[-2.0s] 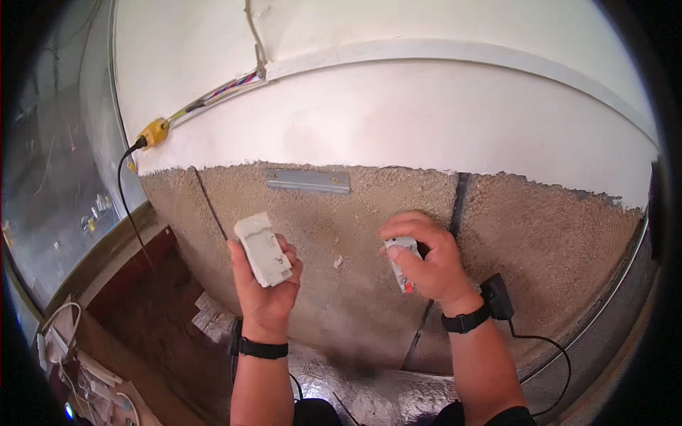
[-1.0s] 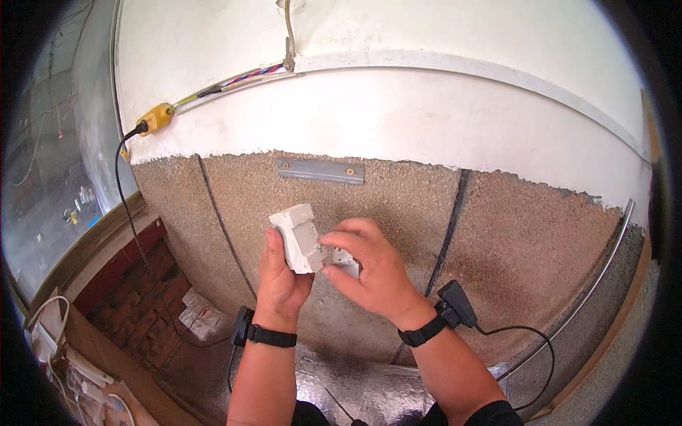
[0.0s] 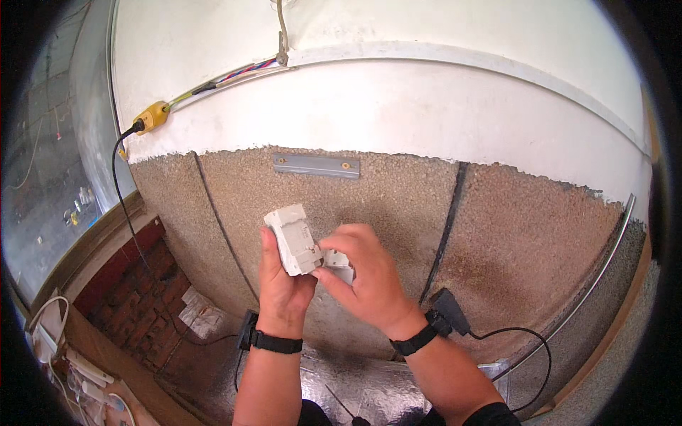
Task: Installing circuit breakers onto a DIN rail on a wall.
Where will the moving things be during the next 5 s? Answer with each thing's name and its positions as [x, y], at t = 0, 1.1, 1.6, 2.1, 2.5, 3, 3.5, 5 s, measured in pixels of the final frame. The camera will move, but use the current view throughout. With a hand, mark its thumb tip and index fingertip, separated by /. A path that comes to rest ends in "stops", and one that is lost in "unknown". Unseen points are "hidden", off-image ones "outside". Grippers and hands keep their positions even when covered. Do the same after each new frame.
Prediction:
white circuit breaker: [294, 240] [280, 356] [182, 413] hidden hidden hidden hidden [277, 187]
circuit breaker with red switch: [337, 265] [336, 348] [261, 342] [209, 409] outside outside stops
red-handled screwdriver: hidden outside outside outside outside outside outside [382, 226]
left hand: [255, 229]/[289, 218] [276, 341]/[291, 338] [270, 414]/[289, 412] unknown
right hand: [322, 271]/[325, 248] [319, 328]/[320, 329] [238, 316]/[241, 316] outside outside outside outside [402, 250]/[398, 217]

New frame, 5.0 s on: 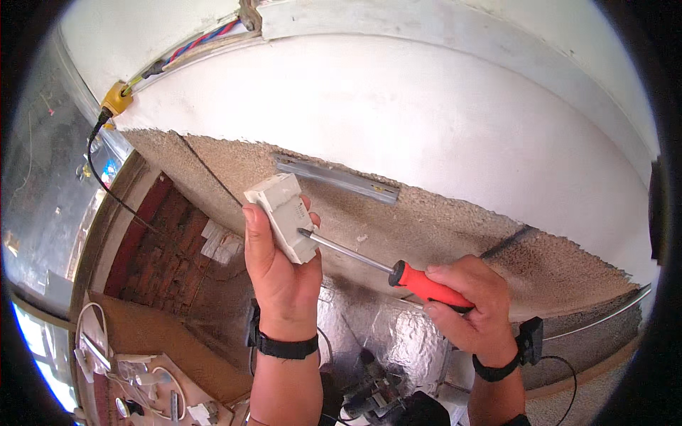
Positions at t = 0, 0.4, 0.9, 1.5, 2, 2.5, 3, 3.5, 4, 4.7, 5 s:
white circuit breaker: [283, 217] [267, 201] [250, 204] [220, 284] [179, 420] [170, 402] [142, 389] [153, 393] stops
red-handled screwdriver: [412, 279] [417, 275] [407, 281] [381, 342] outside [313, 413] [319, 390] [313, 335] [351, 322] [351, 315] [351, 312]
left hand: [240, 211]/[269, 189] [225, 200]/[262, 183] [213, 206]/[253, 188] [219, 281]/[237, 271] outside/[190, 419] [189, 417]/[177, 403] [194, 405]/[174, 384] [319, 375]/[292, 335] [352, 374]/[324, 336] [357, 369]/[324, 334] [359, 365]/[325, 324]
right hand: [425, 309]/[432, 274] [431, 306]/[436, 268] [429, 317]/[429, 273] [409, 362]/[388, 338] outside [319, 417]/[317, 416] [319, 387]/[309, 385] [325, 327]/[307, 321] [372, 275]/[348, 277] [380, 265]/[343, 270] [381, 265]/[341, 274]

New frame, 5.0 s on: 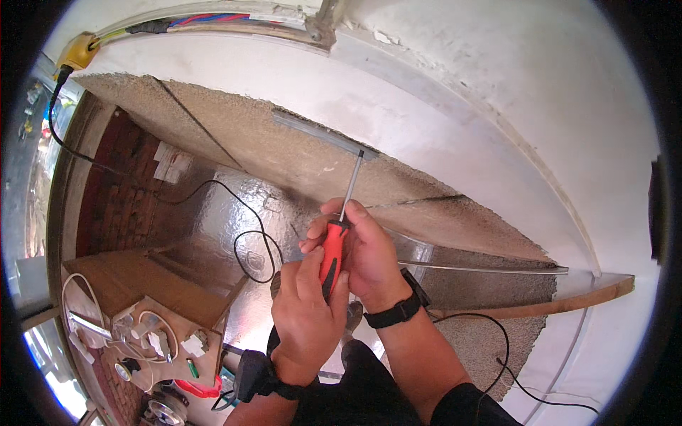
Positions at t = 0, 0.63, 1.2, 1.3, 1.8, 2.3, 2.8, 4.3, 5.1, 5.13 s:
circuit breaker with red switch: [195, 344] [195, 344] [195, 344] [195, 344] [195, 344] [195, 344] [195, 344] [199, 344] [194, 316] [196, 314]
red-handled screwdriver: [335, 240] [340, 243] [338, 245] [337, 245] [332, 242] [334, 241] [342, 236] [186, 359] [171, 362] [171, 362]
left hand: [341, 279]/[317, 250] [334, 269]/[339, 263] [308, 266]/[342, 273] [311, 263]/[340, 270] [335, 267]/[316, 253] [344, 269]/[317, 241] [357, 269]/[332, 238] [201, 369]/[190, 363] [201, 353]/[183, 344] [203, 350]/[185, 339]
right hand: [355, 204]/[325, 209] [352, 204]/[331, 212] [353, 200]/[334, 211] [353, 200]/[333, 209] [353, 195]/[330, 206] [357, 189]/[335, 201] [372, 187]/[351, 197] [215, 345]/[197, 331] [210, 330]/[203, 315] [212, 329]/[205, 313]

